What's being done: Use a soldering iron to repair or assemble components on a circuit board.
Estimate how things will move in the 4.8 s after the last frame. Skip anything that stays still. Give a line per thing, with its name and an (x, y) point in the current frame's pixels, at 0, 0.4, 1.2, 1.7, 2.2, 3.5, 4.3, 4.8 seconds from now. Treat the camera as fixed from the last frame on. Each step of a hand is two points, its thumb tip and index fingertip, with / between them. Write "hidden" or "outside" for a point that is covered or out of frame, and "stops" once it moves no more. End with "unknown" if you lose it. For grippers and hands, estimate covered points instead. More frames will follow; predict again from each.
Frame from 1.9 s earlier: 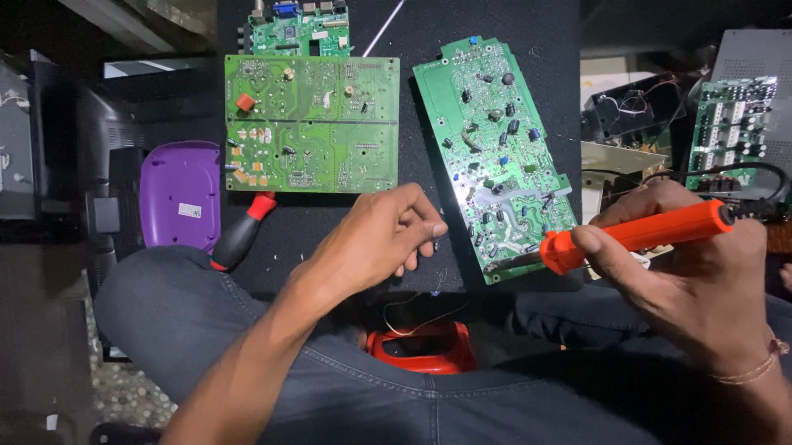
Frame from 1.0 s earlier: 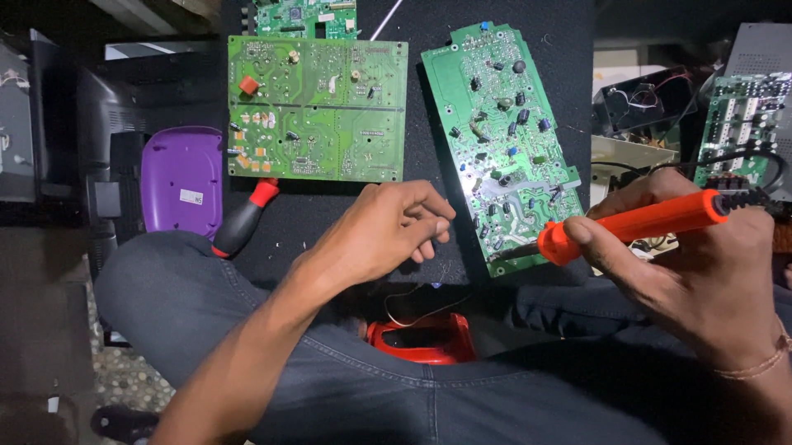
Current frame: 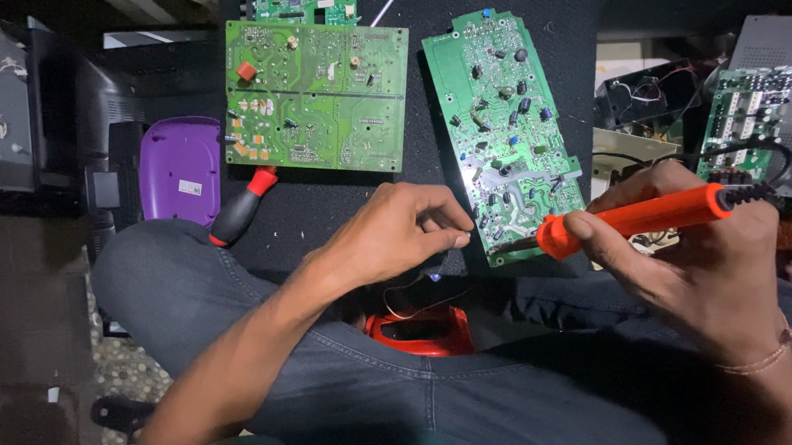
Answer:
orange soldering iron: (622, 221) (622, 220) (629, 217) (666, 206) (660, 204) (616, 213) (625, 210) (634, 208)
left hand: (466, 240)/(466, 236) (468, 238)/(476, 234) (475, 239)/(478, 235) (484, 247)/(488, 239) (483, 243)/(482, 238) (469, 237)/(474, 231) (474, 239)/(478, 233) (478, 241)/(481, 237)
right hand: (573, 219)/(611, 214) (573, 216)/(608, 214) (586, 216)/(626, 202) (624, 193)/(659, 189) (617, 193)/(650, 191) (566, 211)/(601, 208) (579, 212)/(615, 200) (586, 207)/(616, 194)

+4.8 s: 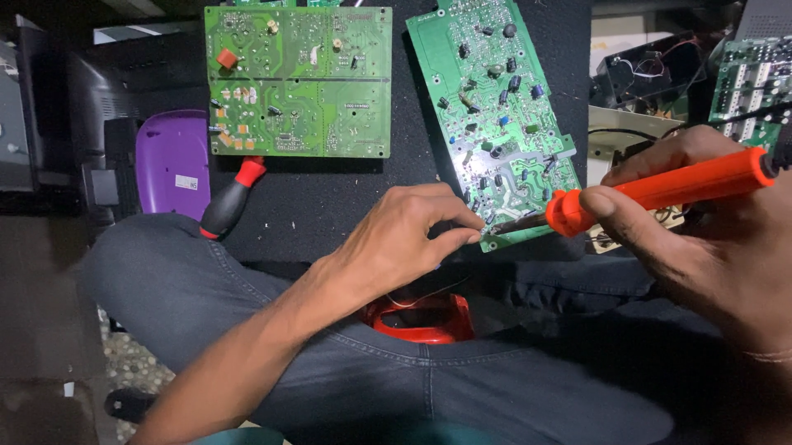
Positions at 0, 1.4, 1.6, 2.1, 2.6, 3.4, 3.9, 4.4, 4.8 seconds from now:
orange soldering iron: (639, 195) (664, 194) (663, 192) (655, 197) (624, 203) stops
left hand: (476, 233)/(479, 229) (441, 220)/(442, 214) (450, 218)/(444, 200) (445, 202)/(432, 199) (442, 195)/(449, 180) (467, 230)/(475, 221) (473, 233)/(476, 231) stops
right hand: (587, 197)/(619, 181) (613, 192)/(647, 170) (616, 188)/(650, 173) (600, 195)/(639, 184) (573, 211)/(612, 190) (569, 210)/(608, 194) (569, 206)/(605, 190) (577, 199)/(608, 184) (572, 199)/(606, 185)

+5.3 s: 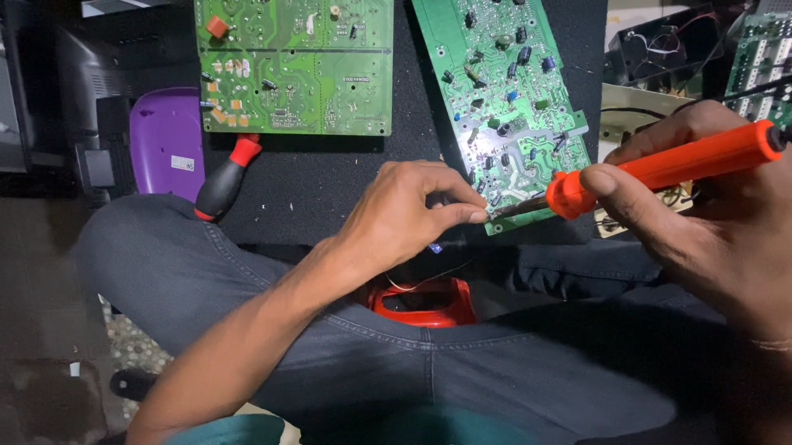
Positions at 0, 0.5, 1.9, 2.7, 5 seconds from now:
orange soldering iron: (641, 174) (643, 172) (679, 164) (696, 163) (765, 98)
left hand: (485, 214)/(482, 208) (483, 211)/(484, 206) (489, 219)/(492, 216) (493, 220)/(497, 207) (413, 175)/(424, 156)
right hand: (585, 174)/(624, 160) (590, 174)/(630, 159) (622, 160)/(666, 144) (634, 159)/(681, 145) (731, 84)/(745, 82)

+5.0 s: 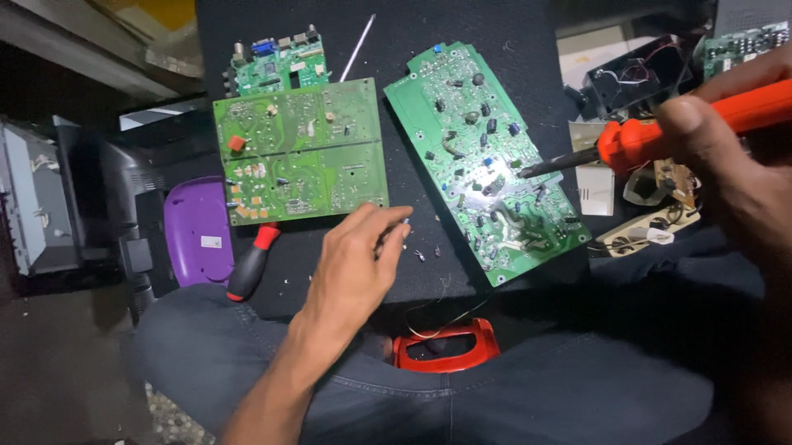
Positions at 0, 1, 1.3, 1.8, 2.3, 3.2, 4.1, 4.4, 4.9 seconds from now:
orange soldering iron: (699, 124) (730, 157) (728, 182) (711, 217) (679, 210) (675, 210) (667, 196) (719, 183) (713, 201)
left hand: (401, 229)/(409, 210) (413, 225)/(420, 214) (421, 224)/(421, 219) (419, 223)/(422, 219) (420, 226)/(429, 218) (422, 228)/(427, 220) (451, 238)/(450, 237) stops
right hand: (663, 118)/(682, 110) (733, 139)/(720, 141) (698, 157)/(719, 165) (670, 203)/(697, 201) (637, 208)/(663, 193) (636, 205)/(666, 193) (627, 186)/(662, 179) (702, 158)/(721, 182) (681, 184)/(703, 183)

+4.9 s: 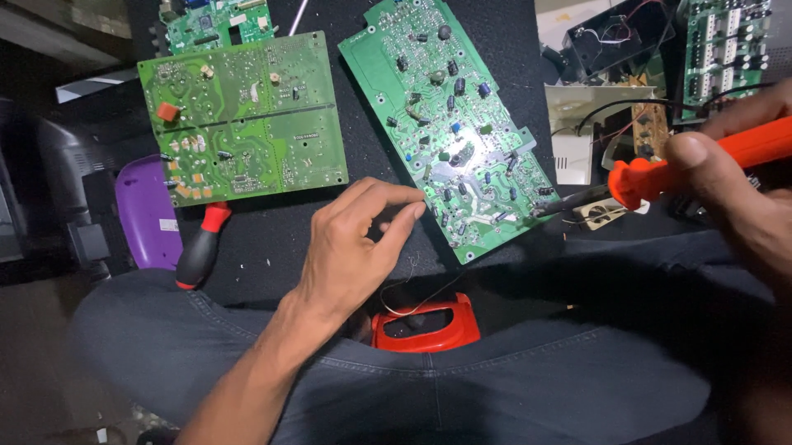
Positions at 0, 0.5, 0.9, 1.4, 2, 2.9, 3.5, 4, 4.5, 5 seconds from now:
orange soldering iron: (700, 161) (666, 168) (669, 172) (661, 172) (663, 169) (721, 151) (716, 158) (677, 156) (667, 154) (662, 155)
left hand: (418, 207)/(423, 203) (424, 213)/(435, 201) (481, 235)/(484, 230) (494, 227)/(495, 209) (495, 227)/(497, 213) (494, 222)/(502, 214) stops
right hand: (668, 144)/(690, 142) (612, 159)/(651, 158) (618, 160)/(651, 162) (614, 169)/(653, 161) (616, 163)/(649, 155) (672, 136)/(708, 143) (659, 142)/(696, 146) (631, 138)/(653, 158) (620, 138)/(651, 150) (619, 139)/(649, 153)

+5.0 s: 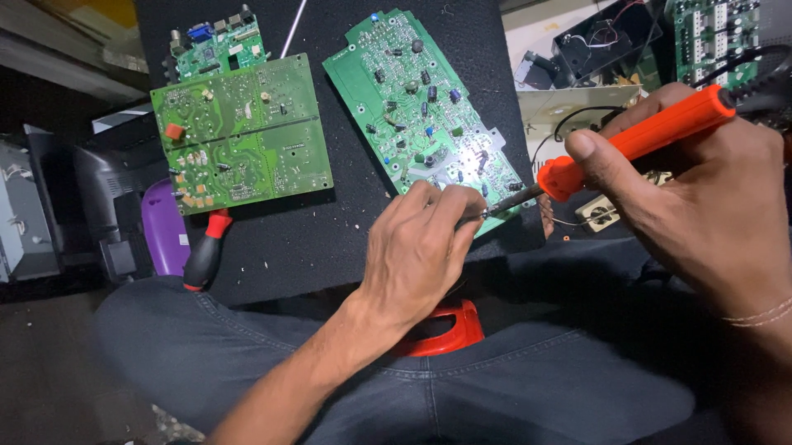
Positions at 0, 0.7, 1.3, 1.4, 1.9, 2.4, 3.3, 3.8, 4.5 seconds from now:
left hand: (474, 219)/(476, 207) (480, 219)/(476, 201) (478, 218)/(479, 194) (478, 218)/(479, 194) (478, 218)/(480, 191) (480, 212)/(476, 196) (480, 219)/(474, 216) stops
right hand: (576, 136)/(608, 147) (584, 130)/(619, 141) (584, 130)/(614, 142) (585, 129)/(614, 142) (586, 127)/(613, 140) (591, 122)/(621, 140) (590, 123)/(617, 141) stops

